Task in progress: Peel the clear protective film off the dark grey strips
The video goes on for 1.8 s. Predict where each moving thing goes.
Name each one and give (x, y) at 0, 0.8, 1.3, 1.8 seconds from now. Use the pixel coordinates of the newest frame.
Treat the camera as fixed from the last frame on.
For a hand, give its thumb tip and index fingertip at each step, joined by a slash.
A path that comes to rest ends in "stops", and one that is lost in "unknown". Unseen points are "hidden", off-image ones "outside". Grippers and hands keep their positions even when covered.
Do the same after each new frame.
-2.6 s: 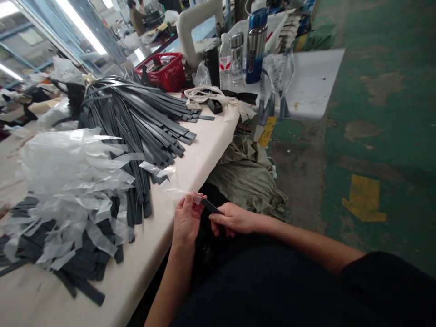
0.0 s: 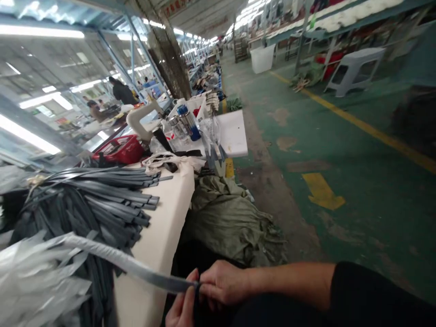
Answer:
dark grey strip: (170, 283) (160, 279) (179, 302) (214, 323)
clear plastic film sleeve: (112, 255) (131, 265) (162, 297) (212, 322)
left hand: (192, 285)/(193, 279) (178, 291)/(191, 283) (108, 270)/(122, 258) (167, 260)/(183, 242)
right hand: (202, 291)/(204, 305) (181, 264)/(166, 266) (194, 287)/(195, 308) (184, 268)/(192, 279)

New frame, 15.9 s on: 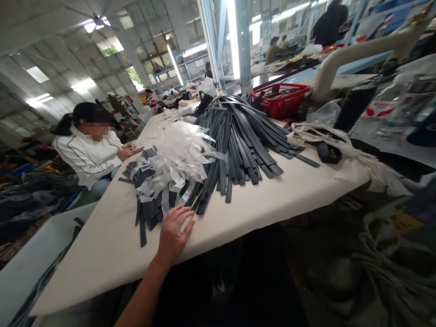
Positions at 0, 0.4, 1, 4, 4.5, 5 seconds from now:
left hand: (191, 221)/(192, 214) (180, 221)/(181, 218) (176, 250)/(180, 244) unknown

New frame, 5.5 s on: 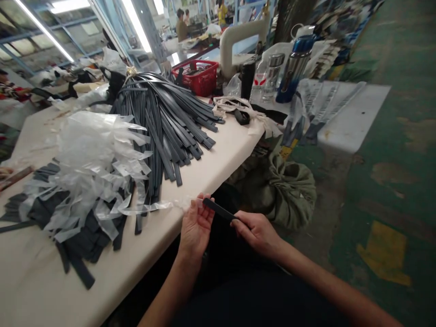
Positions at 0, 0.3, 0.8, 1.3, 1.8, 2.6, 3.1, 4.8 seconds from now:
dark grey strip: (230, 216) (230, 224) (250, 238) (252, 243) (246, 239) (244, 242) (227, 214) (234, 218)
clear plastic film sleeve: (153, 207) (159, 206) (165, 200) (185, 195) (198, 200) (215, 212) (212, 196) (228, 202)
left hand: (194, 200)/(200, 197) (201, 200)/(206, 199) (215, 218)/(221, 216) (239, 233)/(246, 230) (251, 244)/(258, 238) (265, 257)/(266, 241) (218, 198)/(210, 174) (243, 223)/(250, 227)
right hand: (233, 222)/(234, 231) (231, 227)/(237, 237) (250, 242)/(254, 254) (264, 252)/(270, 264) (268, 253)/(269, 262) (261, 245)/(257, 250) (246, 240)/(239, 245) (259, 227)/(246, 224)

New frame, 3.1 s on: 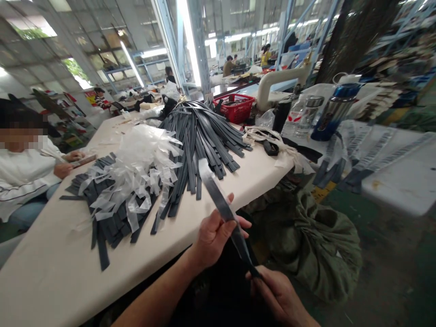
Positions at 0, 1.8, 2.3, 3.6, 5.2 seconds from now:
dark grey strip: (240, 242) (246, 250) (266, 240) (242, 247) (231, 243)
clear plastic film sleeve: (228, 218) (242, 230) (263, 232) (240, 243) (229, 238)
left hand: (234, 221)/(231, 196) (255, 258)/(262, 267) (248, 240)/(251, 231) (232, 228)/(236, 225) (212, 211)/(221, 212)
right hand: (255, 280)/(246, 284) (273, 271)/(258, 262) (260, 238)/(253, 249) (239, 249)/(236, 259) (227, 243)/(227, 255)

